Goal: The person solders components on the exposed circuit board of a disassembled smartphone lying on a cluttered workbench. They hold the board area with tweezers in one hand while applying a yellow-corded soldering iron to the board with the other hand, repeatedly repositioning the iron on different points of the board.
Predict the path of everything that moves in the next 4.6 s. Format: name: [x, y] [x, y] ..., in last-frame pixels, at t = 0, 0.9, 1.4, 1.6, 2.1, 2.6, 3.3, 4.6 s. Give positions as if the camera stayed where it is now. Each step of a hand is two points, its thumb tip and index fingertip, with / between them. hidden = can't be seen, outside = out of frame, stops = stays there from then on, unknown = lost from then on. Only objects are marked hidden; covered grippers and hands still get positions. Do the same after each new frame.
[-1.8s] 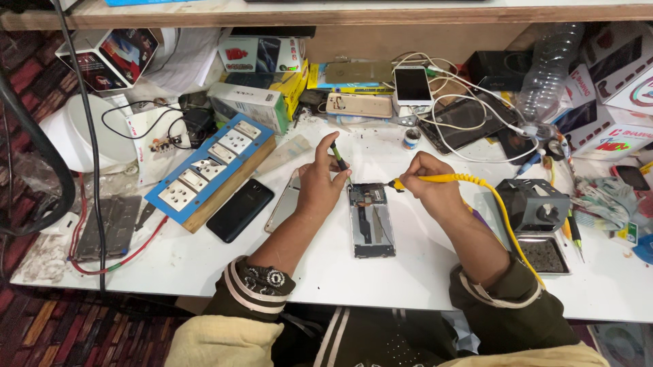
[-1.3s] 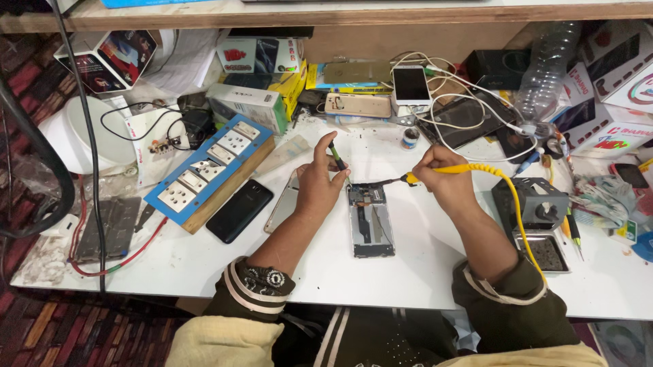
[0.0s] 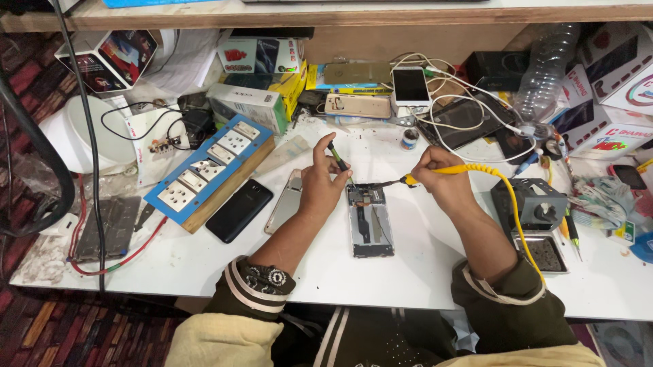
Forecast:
left hand: [350, 174]/[331, 135] [353, 177]/[336, 136] [354, 177]/[337, 138] [354, 176]/[337, 137] [354, 175]/[337, 135] [354, 175]/[337, 135] [355, 176]/[340, 136] [359, 178]/[350, 139]

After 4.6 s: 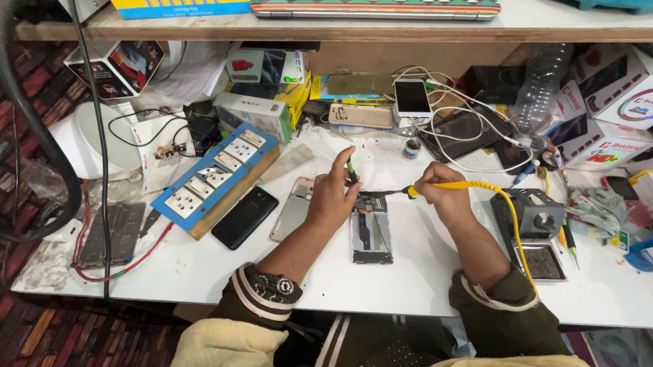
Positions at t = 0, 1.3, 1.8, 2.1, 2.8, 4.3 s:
left hand: [360, 186]/[352, 148] [360, 187]/[351, 148] [352, 180]/[331, 140] [354, 184]/[339, 144] [355, 187]/[342, 147] [358, 187]/[348, 148]

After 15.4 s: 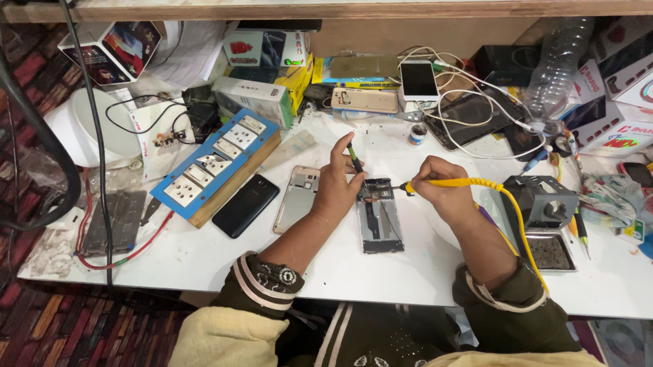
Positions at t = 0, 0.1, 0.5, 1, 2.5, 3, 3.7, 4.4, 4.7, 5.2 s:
left hand: [365, 176]/[349, 134] [365, 175]/[348, 134] [362, 174]/[344, 133] [363, 175]/[348, 134] [358, 171]/[339, 130] [358, 174]/[343, 132] [358, 174]/[341, 132] [358, 173]/[341, 130] [359, 174]/[346, 132] [355, 170]/[331, 126]

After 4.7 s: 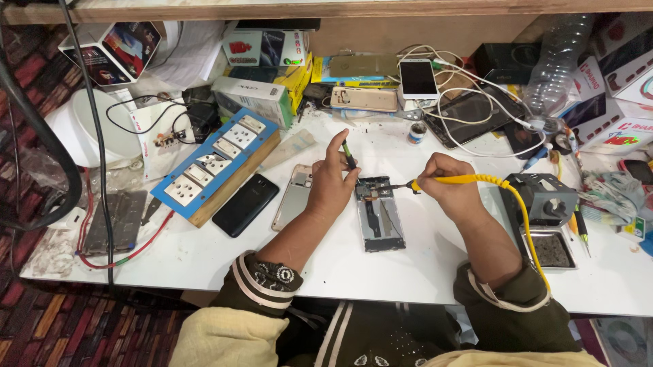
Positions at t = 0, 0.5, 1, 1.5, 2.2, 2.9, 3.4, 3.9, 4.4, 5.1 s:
left hand: [359, 174]/[346, 131] [355, 169]/[330, 125] [357, 172]/[335, 131] [361, 175]/[345, 133] stops

